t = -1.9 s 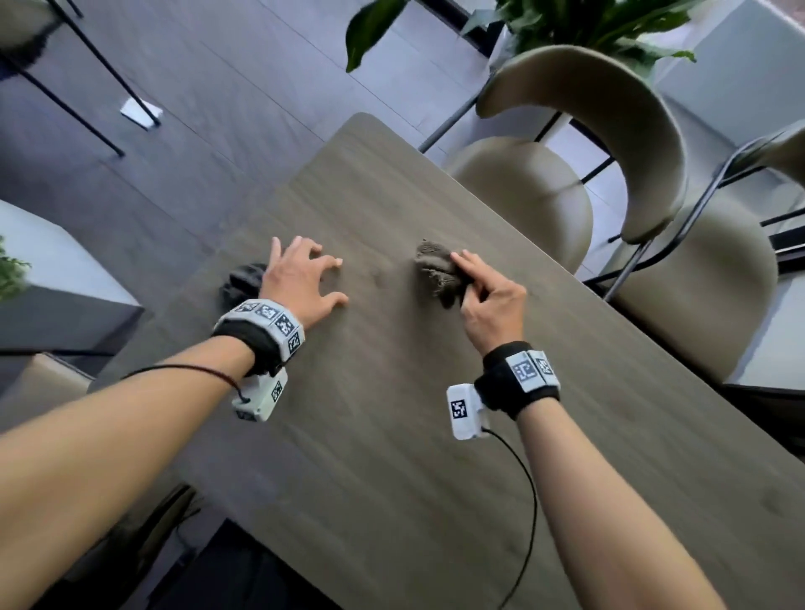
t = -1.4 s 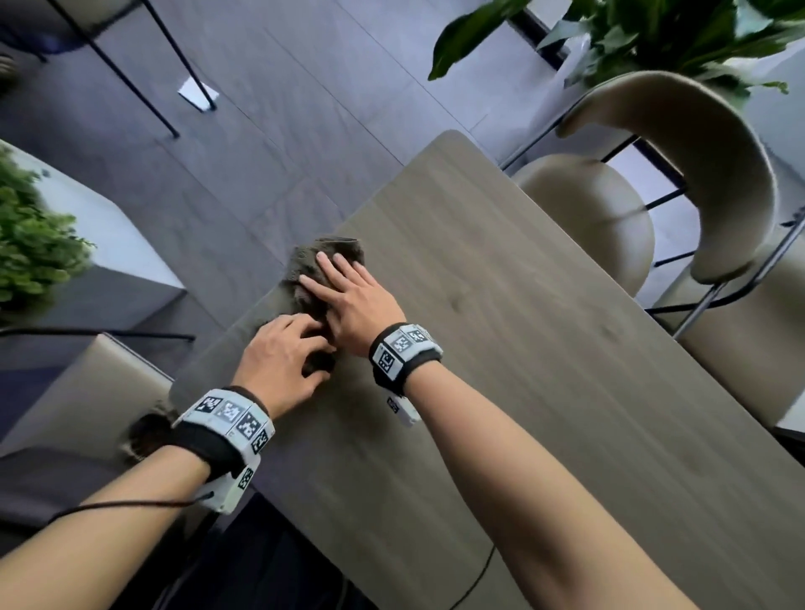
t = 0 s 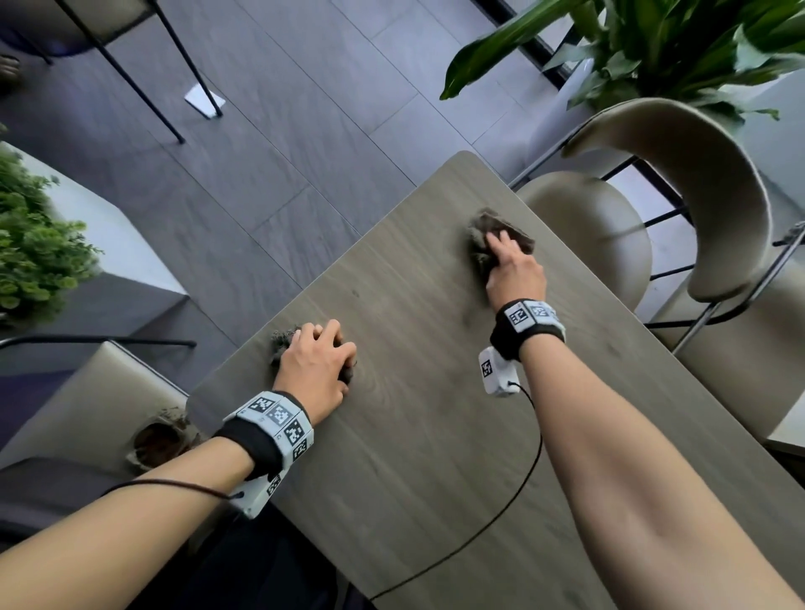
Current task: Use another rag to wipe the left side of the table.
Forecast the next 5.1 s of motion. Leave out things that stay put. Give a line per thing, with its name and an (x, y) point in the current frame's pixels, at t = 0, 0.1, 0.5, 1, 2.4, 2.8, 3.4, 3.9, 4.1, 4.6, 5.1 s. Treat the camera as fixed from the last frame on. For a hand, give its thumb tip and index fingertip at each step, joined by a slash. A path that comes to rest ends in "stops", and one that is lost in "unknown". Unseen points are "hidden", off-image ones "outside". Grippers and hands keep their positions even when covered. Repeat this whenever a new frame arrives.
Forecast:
brown rag: (498, 241) (488, 240) (399, 296) (495, 262) (548, 309) (439, 361) (559, 317) (492, 366) (581, 337) (462, 400) (600, 343)
dark grey crumpled rag: (308, 353) (308, 356) (290, 342) stops
left hand: (343, 390)/(343, 370) (343, 391)/(342, 368) (377, 375)/(365, 312) (403, 382)/(413, 302) stops
right hand: (502, 270)/(488, 234) (490, 263)/(482, 231) (418, 332)/(389, 301) (503, 294)/(484, 255) (561, 346)/(537, 308) (438, 408)/(424, 367) (569, 341)/(556, 317) (502, 410)/(482, 366) (584, 378)/(567, 331) (469, 459)/(444, 412) (607, 380)/(593, 335)

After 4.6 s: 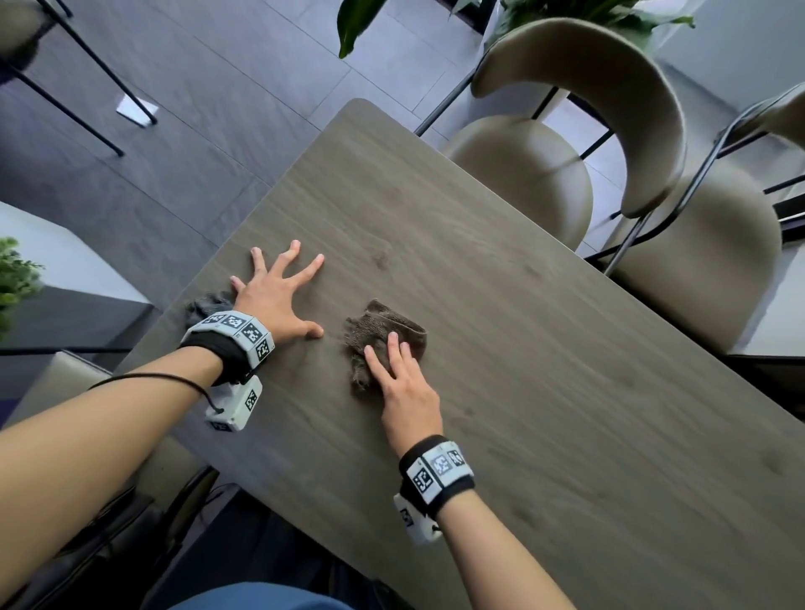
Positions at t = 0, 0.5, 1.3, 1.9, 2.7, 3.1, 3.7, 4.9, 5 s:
brown rag: (382, 340) (514, 265) (519, 272) (425, 374) (416, 397) (553, 308) (454, 391) (589, 334) (590, 329)
left hand: (324, 335)/(322, 257) (323, 335)/(323, 257) (408, 394)/(388, 289) (398, 374)/(390, 289) (393, 369)/(393, 290) (410, 395)/(392, 291) (406, 393)/(392, 291) (469, 409)/(469, 315) (469, 410)/(470, 316)
right hand: (396, 394)/(366, 354) (526, 300)/(508, 259) (516, 298)/(509, 274) (446, 431)/(416, 394) (433, 460)/(401, 426) (557, 348)/(542, 317) (464, 432)/(452, 404) (604, 365)/(595, 323) (607, 356)/(593, 325)

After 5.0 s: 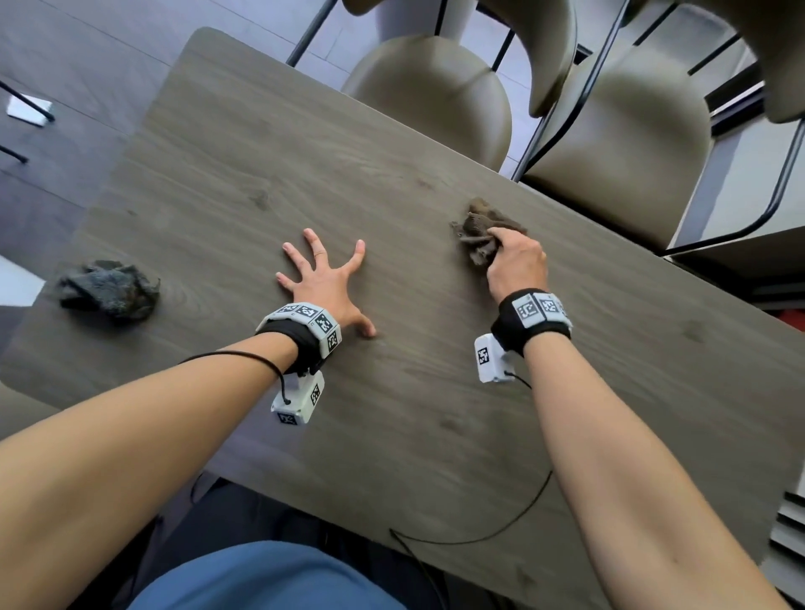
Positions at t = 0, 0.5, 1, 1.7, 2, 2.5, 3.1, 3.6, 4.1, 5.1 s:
brown rag: (485, 231) (410, 337) (446, 285) (503, 234) (448, 298) (524, 272) (412, 387) (557, 269) (378, 379) (211, 376)
left hand: (378, 336)/(364, 242) (376, 331)/(365, 244) (378, 336)/(365, 243) (379, 336)/(366, 244) (381, 337)/(366, 243) (380, 336)/(366, 243) (381, 338)/(363, 244) (381, 339)/(348, 254) (380, 337)/(347, 254) (98, 345)/(68, 300)
right hand: (505, 254)/(489, 228) (437, 356)/(418, 323) (472, 316)/(453, 273) (511, 264)/(498, 225) (465, 326)/(445, 292) (522, 305)/(512, 270) (431, 411)/(405, 394) (567, 294)/(550, 265) (399, 412)/(372, 385) (245, 409)/(203, 386)

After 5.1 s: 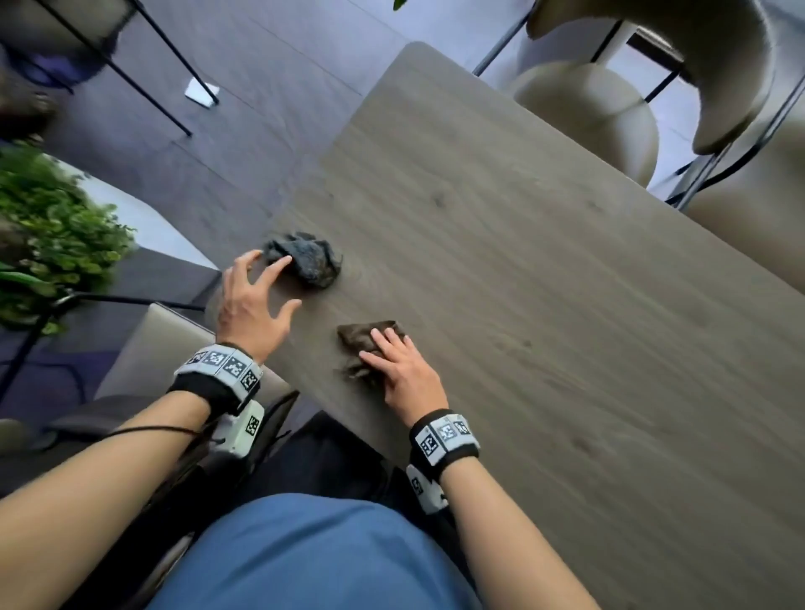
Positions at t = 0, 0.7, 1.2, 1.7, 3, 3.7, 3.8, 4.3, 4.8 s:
brown rag: (370, 348) (496, 275) (250, 296) (319, 206) (359, 213) (359, 233) (419, 215) (303, 323) (432, 259)
dark grey crumpled rag: (303, 259) (406, 161) stops
left hand: (295, 302)/(285, 260) (400, 183)/(398, 142) (224, 284)/(238, 253) (221, 299)/(225, 282) (259, 309)/(253, 267) (284, 324)/(260, 273) (288, 324)/(264, 270) (280, 317)/(260, 266) (286, 323)/(261, 269)
right hand: (394, 384)/(363, 356) (494, 308)/(488, 266) (270, 316)/(243, 298) (336, 242)/(314, 209) (374, 231)/(357, 208) (388, 254)/(362, 231) (430, 238)/(412, 212) (316, 353)/(292, 335) (418, 295)/(419, 261)

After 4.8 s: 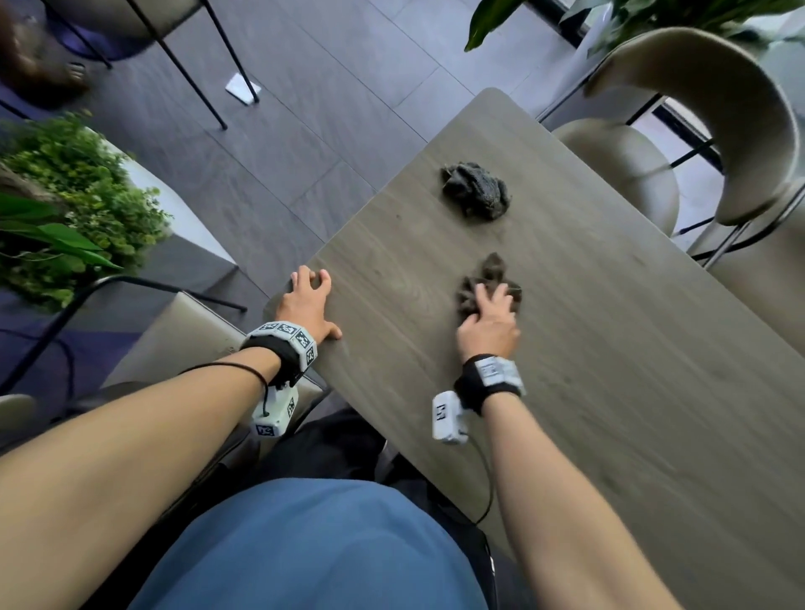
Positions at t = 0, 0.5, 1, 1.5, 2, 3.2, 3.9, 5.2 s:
brown rag: (489, 289) (468, 300) (397, 364) (560, 317) (428, 370) (559, 373) (636, 390) (447, 419)
left hand: (341, 332)/(322, 278) (340, 330)/(319, 272) (338, 331)/(319, 274) (339, 330)/(323, 277) (336, 329)/(324, 278) (407, 344)/(413, 291) (448, 382)/(464, 292) (451, 383)/(464, 293)
right hand: (472, 322)/(475, 289) (482, 321)/(471, 302) (403, 403)/(384, 381) (557, 350)/(552, 318) (452, 383)/(429, 365) (553, 404)/(550, 365) (625, 416)/(632, 393) (434, 467)/(433, 429)

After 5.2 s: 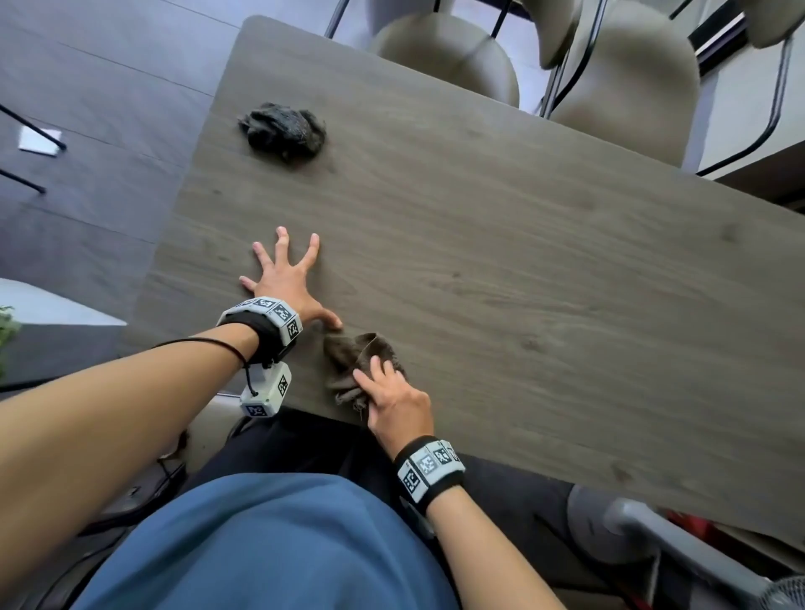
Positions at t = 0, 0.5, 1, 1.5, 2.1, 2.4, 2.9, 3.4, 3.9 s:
brown rag: (360, 366) (536, 268) (441, 357) (496, 321) (592, 289) (452, 343) (636, 304) (497, 404) (579, 315)
left hand: (345, 331)/(319, 239) (345, 333)/(319, 240) (345, 333)/(319, 239) (346, 334)/(318, 240) (344, 334)/(320, 242) (347, 332)/(318, 240) (465, 365)/(421, 276) (477, 366)/(434, 266) (482, 365)/(435, 266)
right hand: (367, 415)/(350, 382) (536, 302)/(535, 274) (461, 376)/(449, 333) (501, 365)/(490, 324) (587, 320)/(583, 294) (457, 388)/(448, 349) (635, 334)/(634, 316) (537, 411)/(503, 375) (585, 363)/(569, 321)

